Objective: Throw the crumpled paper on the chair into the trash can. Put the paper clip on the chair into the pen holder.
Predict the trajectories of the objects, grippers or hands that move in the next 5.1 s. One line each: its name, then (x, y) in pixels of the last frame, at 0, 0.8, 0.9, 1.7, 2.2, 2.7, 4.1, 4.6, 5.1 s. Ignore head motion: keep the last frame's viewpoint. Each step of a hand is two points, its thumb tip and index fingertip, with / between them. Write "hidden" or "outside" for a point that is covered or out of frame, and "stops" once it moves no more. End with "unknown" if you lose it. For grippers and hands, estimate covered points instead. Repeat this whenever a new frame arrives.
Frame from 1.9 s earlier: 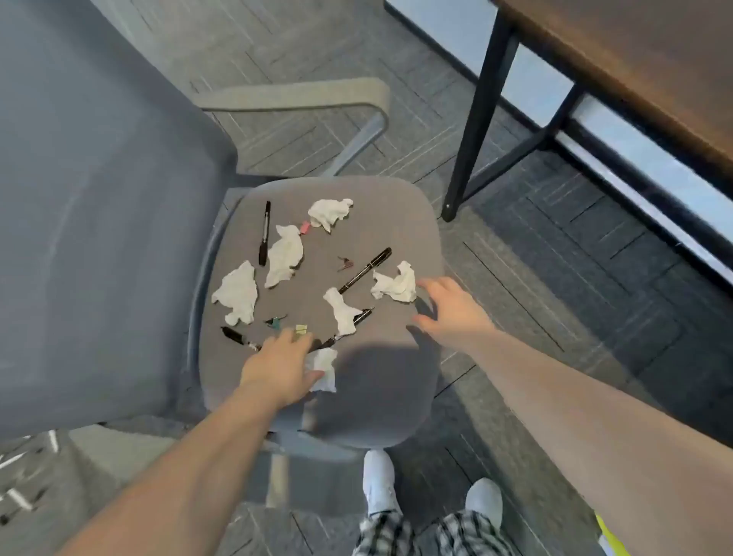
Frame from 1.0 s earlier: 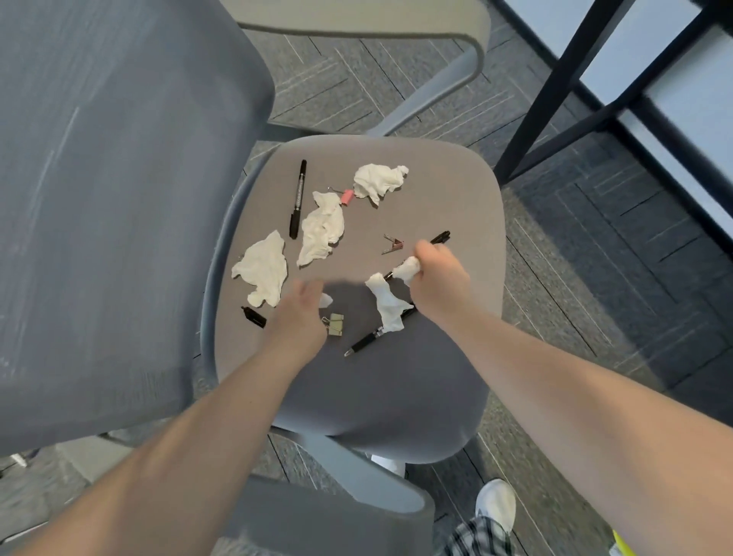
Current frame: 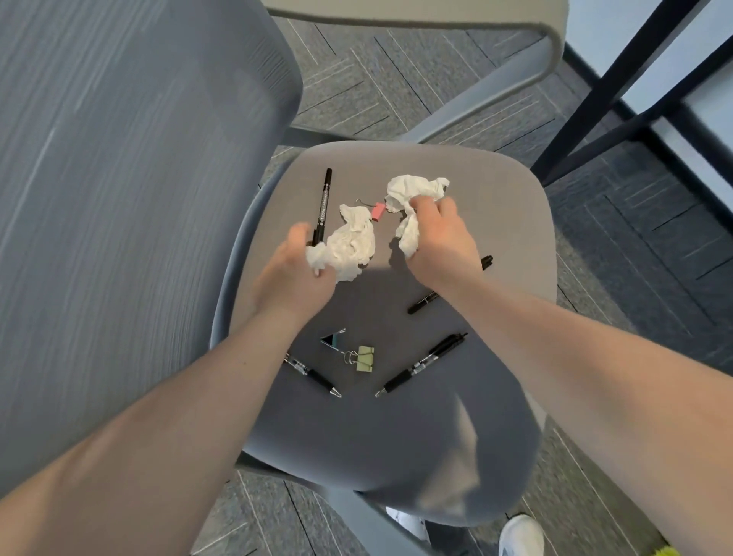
crumpled white paper bunch: (341, 246) (362, 232) (377, 220) outside outside outside hidden hidden hidden
crumpled white paper bunch: (410, 209) (446, 226) (469, 218) outside outside outside hidden hidden hidden
left hand: (319, 264)/(308, 227) (359, 253)/(351, 239) (372, 241)/(363, 224) outside outside outside outside outside (505, 379)/(501, 308)
right hand: (418, 246)/(414, 207) (457, 246)/(450, 223) (485, 236)/(474, 209) outside outside outside outside outside (584, 404)/(589, 332)

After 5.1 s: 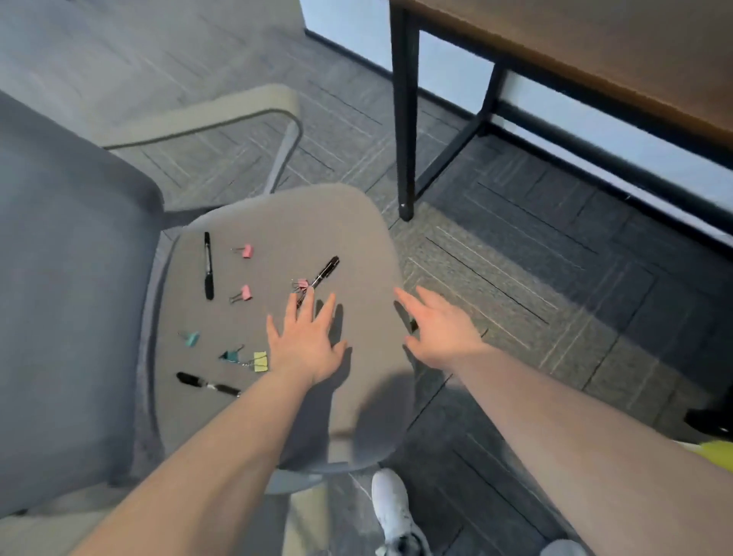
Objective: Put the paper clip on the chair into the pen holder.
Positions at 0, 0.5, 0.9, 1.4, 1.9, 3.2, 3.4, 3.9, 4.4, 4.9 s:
green and blue binder clips: (250, 360) (250, 360) (254, 353) (216, 342) (179, 332) (219, 306) (226, 293) (308, 198) (628, 3) outside
pink binder clips: (301, 285) (301, 285) (284, 289) (263, 294) (242, 298) (255, 280) (272, 274) (372, 186) outside outside
left hand: (346, 336)/(331, 288) (261, 360)/(251, 329) (251, 361)/(252, 342) (206, 331)/(200, 321) (201, 335)/(194, 333) (216, 310)/(217, 305) (221, 298)/(224, 294) (300, 201)/(307, 197) (627, 5)/(626, 12) outside
right hand: (407, 335)/(397, 284) (304, 308)/(297, 275) (306, 291)/(298, 286) (261, 276)/(260, 277) (251, 302)/(246, 290) (257, 281)/(261, 271) (271, 278)/(279, 270) (368, 186)/(376, 185) outside outside

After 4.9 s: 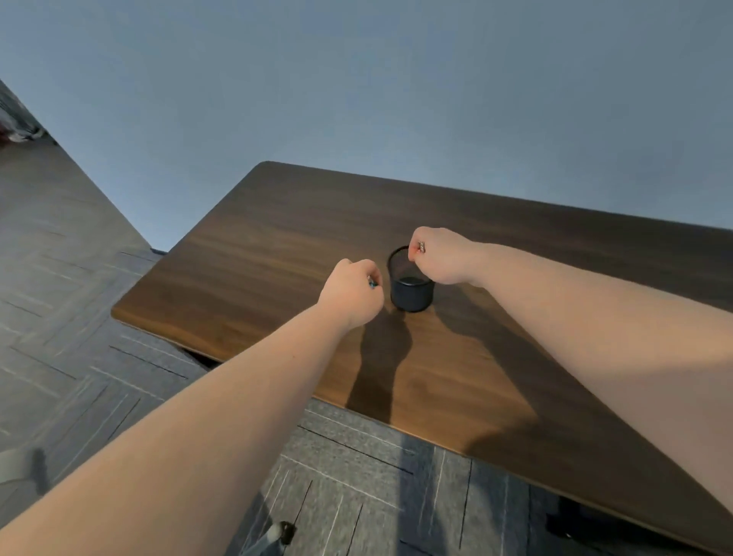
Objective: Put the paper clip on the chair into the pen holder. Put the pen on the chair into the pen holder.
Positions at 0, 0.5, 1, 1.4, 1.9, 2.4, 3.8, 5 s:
green and blue binder clips: (372, 282) (404, 255) (416, 260) (412, 274) (406, 291) stops
pink binder clips: (420, 246) (428, 241) (425, 242) (413, 246) (411, 283) stops
left hand: (375, 279)/(381, 282) (409, 254)/(414, 256) (425, 257)/(417, 251) (429, 266)/(414, 242) (415, 268)/(400, 238) (343, 316)/(320, 269) outside outside
right hand: (422, 252)/(412, 258) (440, 251)/(437, 256) (429, 248)/(425, 253) (423, 256)/(416, 248) (406, 256)/(401, 242) (349, 293)/(330, 259) outside outside

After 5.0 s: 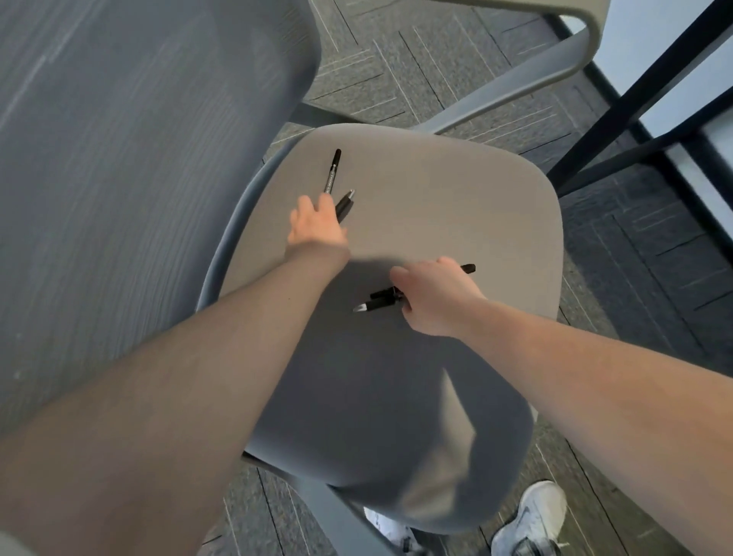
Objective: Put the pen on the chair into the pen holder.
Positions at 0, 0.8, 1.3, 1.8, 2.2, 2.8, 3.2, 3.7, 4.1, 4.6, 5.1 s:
pair of black pens: (338, 209) (421, 225) (676, 229) outside hidden hidden outside outside outside stops
pair of black pens: (399, 293) (478, 279) outside outside hidden hidden hidden outside outside stops
left hand: (339, 226)/(326, 209) (415, 241)/(418, 237) outside/(731, 248) outside unknown
right hand: (405, 293)/(399, 288) (507, 293)/(499, 287) outside outside unknown

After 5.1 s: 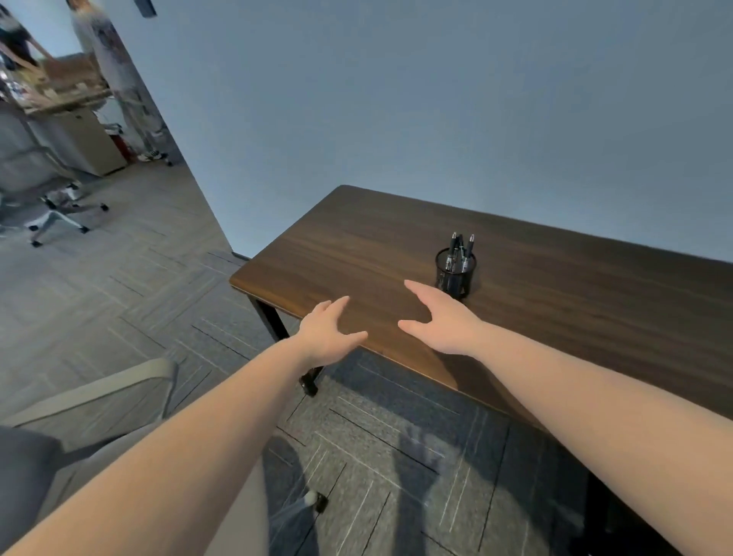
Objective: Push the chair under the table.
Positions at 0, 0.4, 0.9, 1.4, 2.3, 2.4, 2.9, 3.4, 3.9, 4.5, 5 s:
left hand: (368, 330)/(347, 294) (228, 417)/(228, 356) outside outside outside outside outside outside outside outside outside
right hand: (397, 321)/(405, 278) (257, 398)/(282, 338) outside outside outside outside outside outside outside outside outside

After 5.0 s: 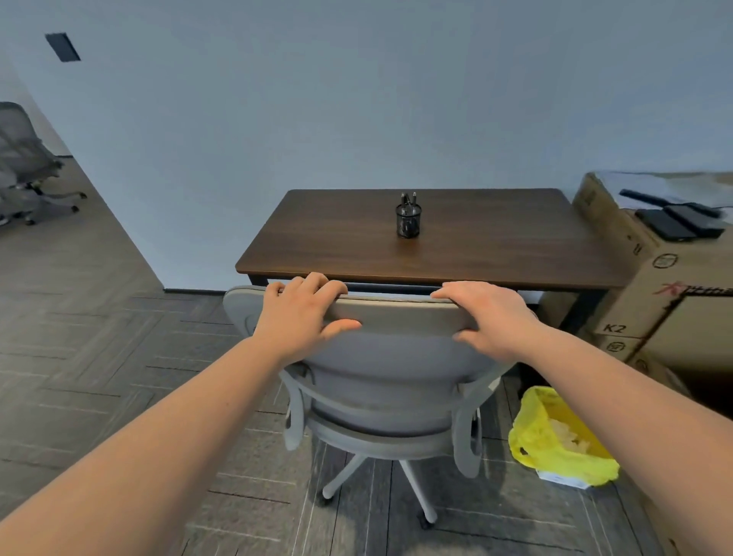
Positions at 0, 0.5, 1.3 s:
left hand: (362, 318)/(342, 295) (399, 299)/(381, 275) (390, 308)/(383, 276)
right hand: (449, 334)/(429, 291) (484, 313)/(465, 270) (489, 324)/(475, 263)

